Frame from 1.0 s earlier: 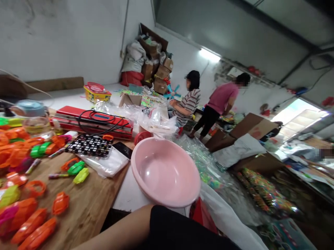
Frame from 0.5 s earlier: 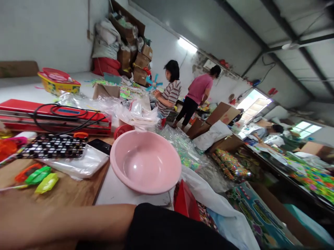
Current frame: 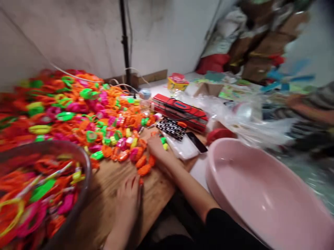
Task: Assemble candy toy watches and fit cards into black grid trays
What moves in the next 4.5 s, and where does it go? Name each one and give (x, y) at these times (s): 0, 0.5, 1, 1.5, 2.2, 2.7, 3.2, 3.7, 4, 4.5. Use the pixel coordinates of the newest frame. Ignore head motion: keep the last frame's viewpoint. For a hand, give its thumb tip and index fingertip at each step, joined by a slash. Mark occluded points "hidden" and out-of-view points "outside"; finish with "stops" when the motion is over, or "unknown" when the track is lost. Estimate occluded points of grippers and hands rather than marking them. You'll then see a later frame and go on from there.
orange toy watch: (141, 182) (133, 193) (120, 195) (118, 201) (112, 201) (109, 204) hidden hidden hidden hidden
orange toy watch: hidden hidden hidden hidden hidden hidden hidden hidden (132, 151) (122, 171)
small candy stick: hidden (143, 157) (130, 186) (131, 191) (126, 188) (121, 193) hidden hidden hidden hidden
small candy stick: hidden hidden hidden hidden hidden hidden hidden hidden (144, 137) (134, 163)
left hand: (140, 183)/(141, 177) (130, 191)/(133, 191) (129, 198)/(117, 188) (124, 205)/(121, 189) (117, 203)/(115, 187) (115, 203)/(114, 190) (49, 198)/(8, 190) (132, 144)/(130, 144) (133, 154)/(133, 152) (122, 163)/(127, 162)
right hand: (141, 149)/(143, 143) (145, 161)/(139, 153) (134, 189)/(126, 184) (131, 201)/(128, 196) (125, 195)/(125, 181) (122, 195)/(125, 195) (135, 140)/(135, 136) (136, 133)/(140, 130) (144, 139)/(141, 139) (135, 165)/(130, 162)

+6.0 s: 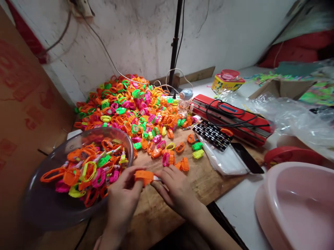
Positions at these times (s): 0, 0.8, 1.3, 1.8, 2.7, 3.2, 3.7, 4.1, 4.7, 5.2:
orange toy watch: hidden hidden (150, 165) (149, 171) (107, 166) (107, 166) (107, 166) hidden hidden hidden
orange toy watch: hidden hidden hidden hidden hidden (155, 157) (148, 170) (147, 169) (143, 177) (145, 181)
small candy stick: hidden hidden hidden hidden hidden hidden hidden (165, 154) (155, 169) (155, 178)
left hand: (136, 173)/(136, 167) (157, 154)/(156, 154) (158, 165)/(157, 152) (155, 172)/(156, 155) (150, 157)/(151, 149) (156, 160)/(157, 156) (151, 170)/(151, 173) (151, 167)/(148, 158) (151, 177)/(139, 157) (150, 180)/(146, 162)
right hand: (155, 180)/(156, 171) (170, 134)/(171, 133) (164, 161)/(157, 155) (162, 169)/(155, 157) (184, 121)/(187, 117) (182, 121)/(186, 119) (178, 113)/(182, 110) (164, 158)/(161, 153) (161, 175)/(152, 166) (155, 178)/(160, 178)

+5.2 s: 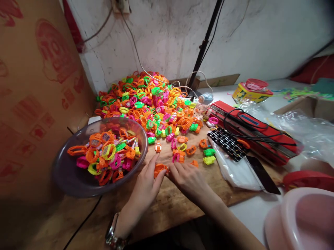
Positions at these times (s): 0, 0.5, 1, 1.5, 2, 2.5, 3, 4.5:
orange toy watch: (160, 170) (154, 171) (134, 161) (113, 151) stops
small candy stick: hidden hidden hidden hidden (185, 150) (184, 161) (184, 161) hidden
left hand: (164, 170)/(161, 154) (160, 169)/(158, 161) (128, 145)/(110, 134) (183, 161)/(179, 153) (171, 150)/(169, 146) (169, 153)/(169, 144) (171, 156)/(171, 145) (135, 155)/(128, 139)
right hand: (168, 170)/(172, 172) (162, 173)/(168, 176) (208, 142)/(206, 139) (198, 143)/(201, 143) (189, 155)/(183, 146) (185, 161)/(179, 158) (186, 161)/(180, 164) (208, 123)/(211, 120)

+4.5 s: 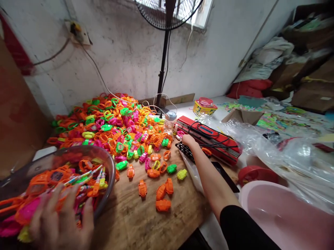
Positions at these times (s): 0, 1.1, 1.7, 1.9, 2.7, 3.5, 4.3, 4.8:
orange toy watch: (142, 189) (142, 189) (142, 189) (142, 189) (137, 192) (130, 199) (130, 208) (95, 206)
small candy stick: hidden hidden hidden hidden (148, 167) (137, 195) hidden hidden
left hand: (96, 198)/(82, 183) (133, 209)/(140, 195) (132, 213)/(141, 200) (140, 195)/(138, 187) (139, 196)/(137, 182) (130, 208)/(131, 187) (130, 212)/(133, 195) (98, 195)/(74, 177)
right hand: (178, 139)/(180, 137) (178, 142)/(180, 139) (171, 137)/(172, 135) (165, 139)/(162, 138) (146, 172)/(144, 163) (141, 197)/(134, 190) (139, 204)/(138, 204) unknown

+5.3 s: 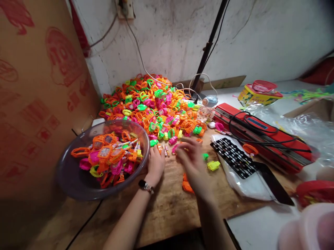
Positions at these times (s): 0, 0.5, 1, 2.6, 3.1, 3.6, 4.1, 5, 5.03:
orange toy watch: (159, 148) (167, 161) (151, 158) hidden hidden hidden hidden hidden hidden
orange toy watch: hidden hidden hidden hidden (161, 152) (174, 159) (169, 165) (163, 170) (163, 170)
small candy stick: (166, 151) (165, 148) (169, 159) hidden hidden hidden hidden hidden hidden
small candy stick: hidden hidden hidden hidden (175, 162) (185, 157) (181, 160) (174, 165) (174, 165)
left hand: (163, 152)/(162, 147) (167, 162)/(159, 156) (154, 161)/(147, 151) (155, 164)/(159, 150) (166, 152)/(164, 145) (178, 163)/(174, 152) (173, 166)/(172, 158) (168, 173)/(166, 161) (168, 173)/(166, 161)

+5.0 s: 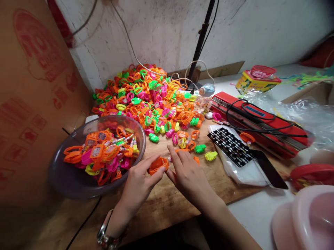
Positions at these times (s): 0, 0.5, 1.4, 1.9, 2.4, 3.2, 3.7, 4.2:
orange toy watch: (158, 165) (153, 171) hidden hidden hidden hidden hidden hidden
green toy watch: (153, 138) (153, 138) (158, 140) (165, 154) (159, 157) (152, 172) (95, 143) (95, 143)
small candy stick: hidden hidden hidden hidden (173, 154) (163, 171) hidden hidden
left hand: (164, 167)/(162, 156) (158, 168)/(156, 160) (161, 141)/(159, 134) (171, 157)/(167, 146) (168, 160)/(161, 147) (159, 173)/(157, 162) (133, 154)/(124, 137) (176, 136)/(175, 130)
right hand: (166, 164)/(168, 148) (160, 171)/(164, 171) (178, 144)/(180, 143) (188, 144)/(185, 138) (177, 157)/(170, 149) (160, 172)/(166, 176) (212, 116)/(215, 114) (206, 109)/(208, 108)

